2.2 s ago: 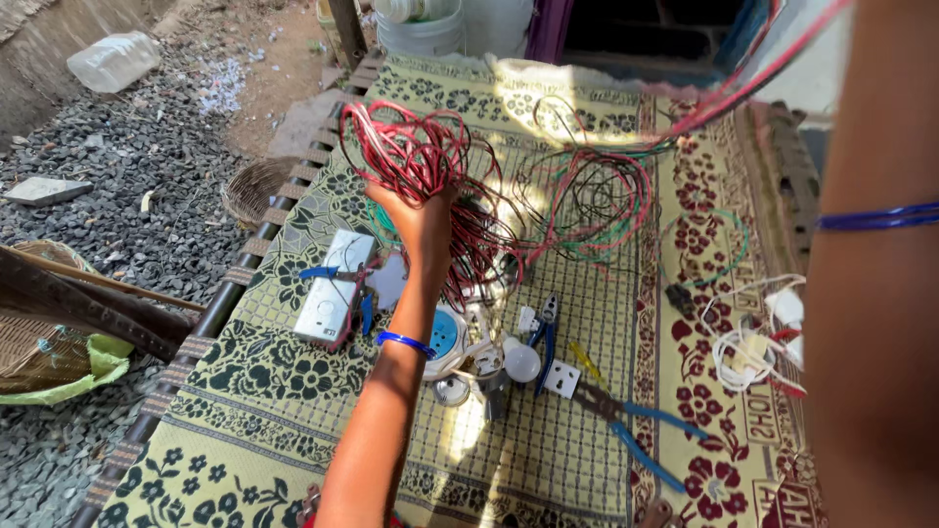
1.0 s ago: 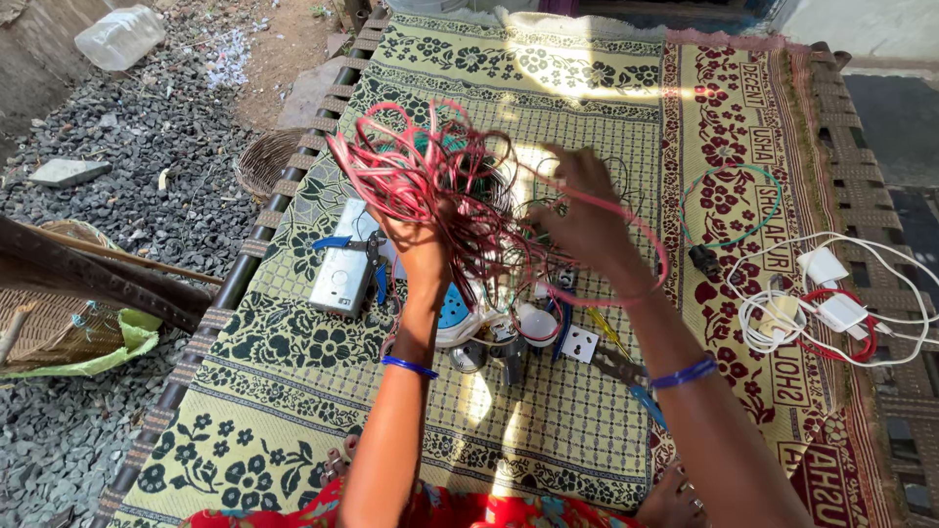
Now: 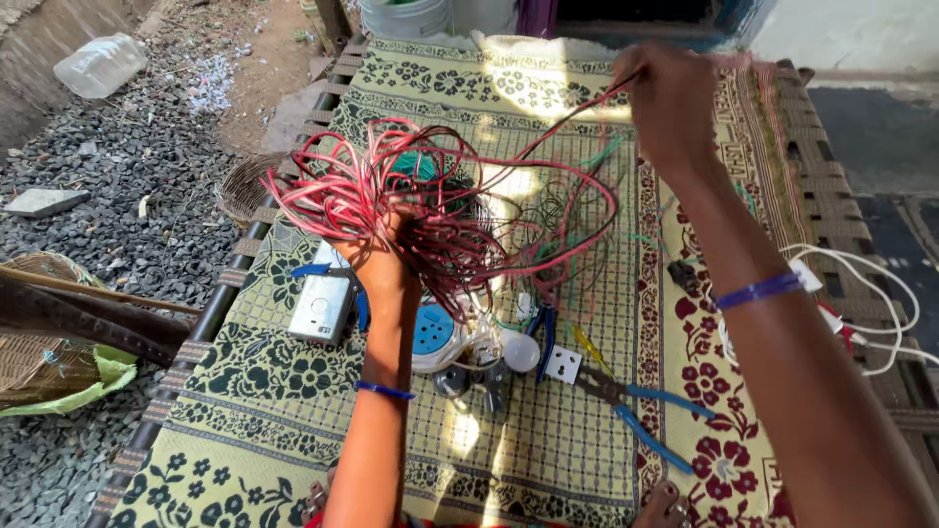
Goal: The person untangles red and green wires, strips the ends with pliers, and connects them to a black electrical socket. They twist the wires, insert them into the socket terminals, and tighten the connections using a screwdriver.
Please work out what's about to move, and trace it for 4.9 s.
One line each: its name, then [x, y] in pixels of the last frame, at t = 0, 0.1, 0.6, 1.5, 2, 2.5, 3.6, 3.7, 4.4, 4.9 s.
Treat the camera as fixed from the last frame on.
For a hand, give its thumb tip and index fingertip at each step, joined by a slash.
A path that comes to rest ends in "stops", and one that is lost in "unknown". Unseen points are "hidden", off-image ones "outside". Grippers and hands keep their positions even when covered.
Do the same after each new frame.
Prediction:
red and black wire bundle: [393, 198] [387, 195] [297, 195] [325, 197] [365, 200] [478, 200] [334, 198] [342, 194] [370, 191] [369, 192]
loose tangle of green, black and grey wires: [565, 220] [565, 220] [565, 220] [565, 220] [565, 220] [565, 220] [621, 266] [621, 263] [599, 290] [625, 283]
left hand: [399, 208]/[369, 204] [401, 208]/[368, 204] [285, 190]/[277, 194] [334, 209]/[276, 211] [381, 212]/[307, 208] [514, 218]/[455, 197] [322, 206]/[328, 214] [319, 207]/[332, 214] [354, 210]/[359, 204] [346, 209]/[349, 205]
right hand: [630, 68]/[615, 72] [633, 66]/[620, 70] [639, 106]/[643, 119] [689, 66]/[683, 71] [648, 138]/[639, 141] [513, 220]/[508, 204] [705, 227]/[700, 232] [700, 226]/[698, 232] [571, 221]/[565, 219] [661, 188]/[661, 184]

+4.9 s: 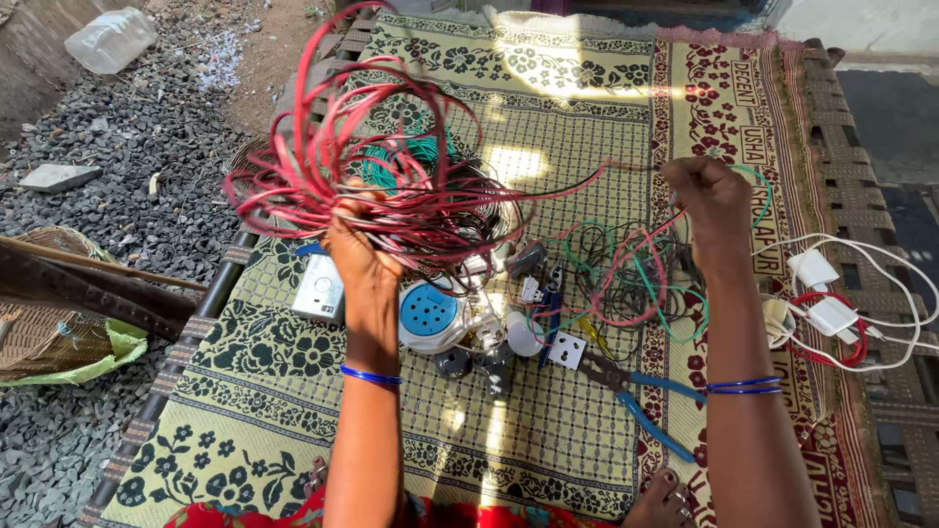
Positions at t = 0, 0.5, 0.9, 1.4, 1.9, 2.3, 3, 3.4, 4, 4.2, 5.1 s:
red and black wire bundle: [367, 179] [163, 181] [353, 151] [547, 103] [904, 119] outside [806, 81] [688, 26] [671, 153] [672, 156] [689, 163]
loose tangle of green, black and grey wires: [624, 279] [624, 279] [624, 279] [624, 279] [624, 279] [620, 257] [417, 72] [449, 122] [473, 158] [473, 165] [468, 182]
left hand: [344, 197]/[347, 193] [157, 208]/[157, 208] [399, 183]/[308, 172] [564, 183]/[531, 102] [662, 163]/[611, 106] [630, 318]/[653, 266] [423, 104]/[393, 70] [435, 150]/[425, 112] [439, 170]/[460, 135] [445, 183]/[453, 139] [555, 217]/[561, 180]
right hand: [668, 175]/[668, 171] [735, 205]/[735, 216] [660, 108]/[666, 88] [524, 238]/[578, 122] outside outside [879, 52]/[879, 41] outside [688, 157]/[686, 164] [708, 160]/[717, 170] [561, 263]/[580, 194]

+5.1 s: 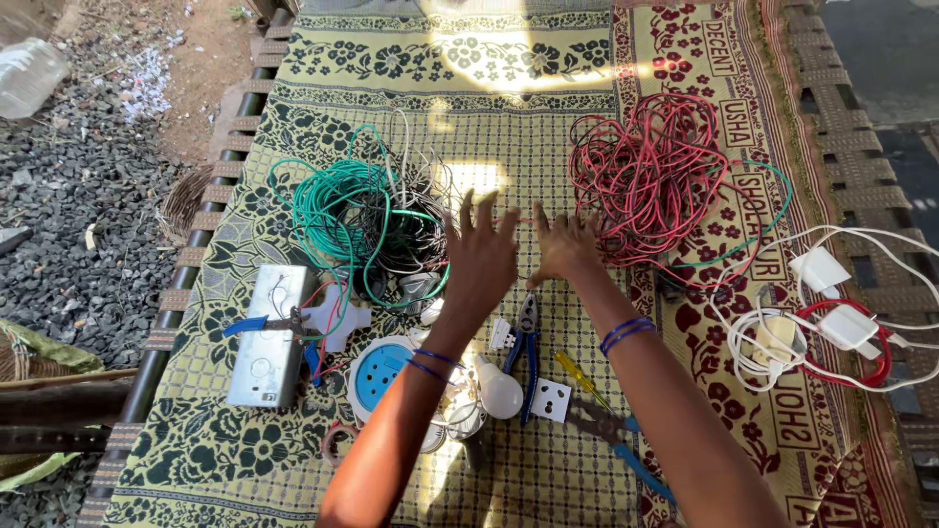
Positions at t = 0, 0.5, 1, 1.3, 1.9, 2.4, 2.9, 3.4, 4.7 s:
left hand: [509, 247]/[511, 206] [528, 260]/[531, 241] [500, 244]/[517, 226] [531, 214]/[551, 181] [565, 192]/[565, 146] [627, 245]/[628, 242] [620, 258]/[627, 245] [602, 215]/[604, 203] [565, 207]/[572, 213]
right hand: [527, 285]/[539, 205] [546, 249]/[552, 242] [579, 236]/[595, 218] [575, 252]/[580, 230] [582, 258]/[587, 238] [648, 250]/[652, 234] [650, 236]/[657, 216] [613, 242]/[615, 235] [585, 338]/[595, 344]

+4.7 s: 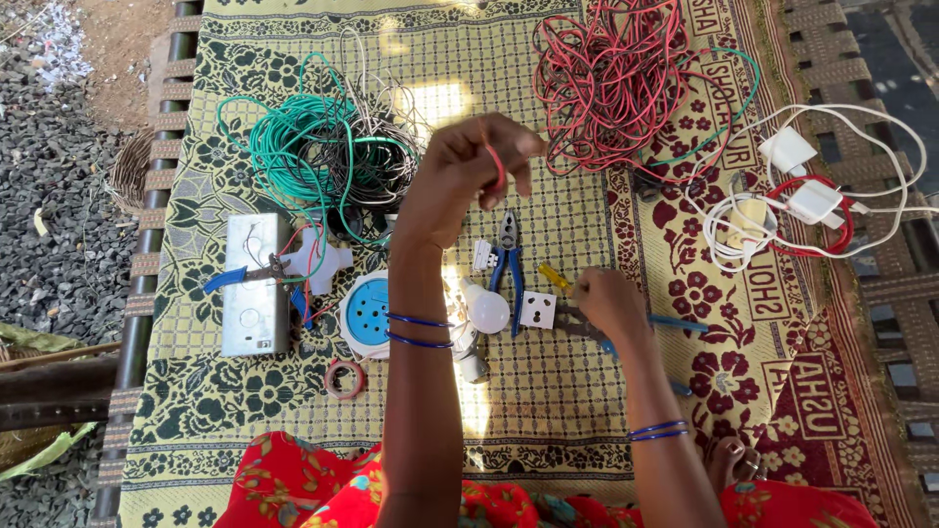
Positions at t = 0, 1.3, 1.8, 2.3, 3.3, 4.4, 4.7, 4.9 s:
dark blue-handled pliers: [508, 261] [544, 254] [583, 236] [600, 223] [613, 221] [559, 230] [536, 249] [518, 262]
left hand: [520, 148]/[529, 156] [525, 175]/[531, 166] [526, 169]/[536, 156] [543, 176]/[551, 167] [538, 159]/[546, 169] [522, 136]/[533, 141] [504, 130]/[521, 130] [497, 124]/[520, 123]
right hand: [568, 292]/[578, 296] [536, 256]/[540, 254] [566, 247]/[585, 233] [588, 239]/[615, 226] [604, 227]/[629, 247] [556, 246]/[590, 267] [538, 264]/[552, 279] [561, 263]/[555, 278]

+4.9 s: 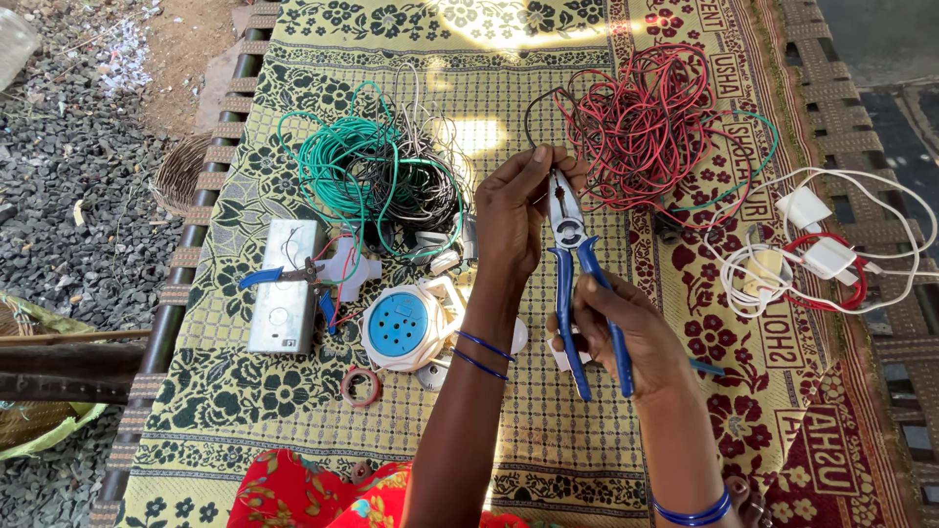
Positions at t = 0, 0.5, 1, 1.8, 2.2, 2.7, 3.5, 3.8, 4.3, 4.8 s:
dark blue-handled pliers: [575, 257] [592, 264] [605, 230] [599, 227] [608, 237] [579, 251] [572, 264] [609, 245] [608, 246] [619, 235]
left hand: [539, 152]/[560, 153] [468, 110]/[493, 111] [544, 134]/[570, 131] [540, 131]/[564, 129] [560, 154]/[559, 174] [546, 139]/[558, 150] [459, 66]/[475, 81] [507, 85]/[517, 81] [515, 254]/[502, 263] [536, 244]/[536, 261]
right hand: [588, 281]/[581, 294] [568, 300]/[574, 300] [585, 259]/[612, 235] [586, 268]/[599, 259] [599, 277]/[616, 264] [583, 294]/[570, 290] [559, 300]/[570, 304] [590, 282]/[598, 283] [593, 282]/[601, 287] [600, 273]/[609, 269]

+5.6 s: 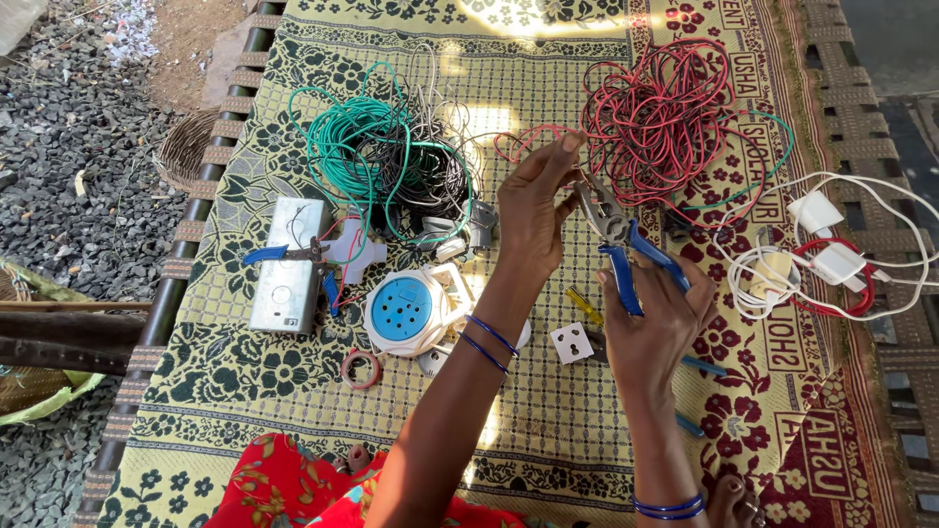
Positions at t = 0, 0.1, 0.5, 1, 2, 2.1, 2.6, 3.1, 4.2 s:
red and black wire bundle: [656, 123] [656, 122] [659, 122] [664, 122] [669, 115] [670, 114] [668, 113] [676, 115] [660, 119]
dark blue-handled pliers: [619, 242] [619, 239] [628, 237] [603, 242] [636, 235] [643, 230] [659, 217] [646, 235] [610, 230]
left hand: [571, 146]/[578, 145] [578, 151]/[585, 150] [586, 148]/[597, 147] [571, 115]/[586, 130] [590, 99]/[604, 100] [598, 107]/[607, 108] [617, 124]/[621, 117] [608, 110]/[627, 121] [563, 95]/[575, 101]
right hand: [603, 272]/[623, 264] [604, 271]/[625, 260] [609, 271]/[630, 255] [598, 298]/[587, 289] [610, 280]/[634, 270] [616, 275]/[641, 267] [634, 265]/[657, 255] [626, 288]/[624, 276] [583, 279]/[605, 264]

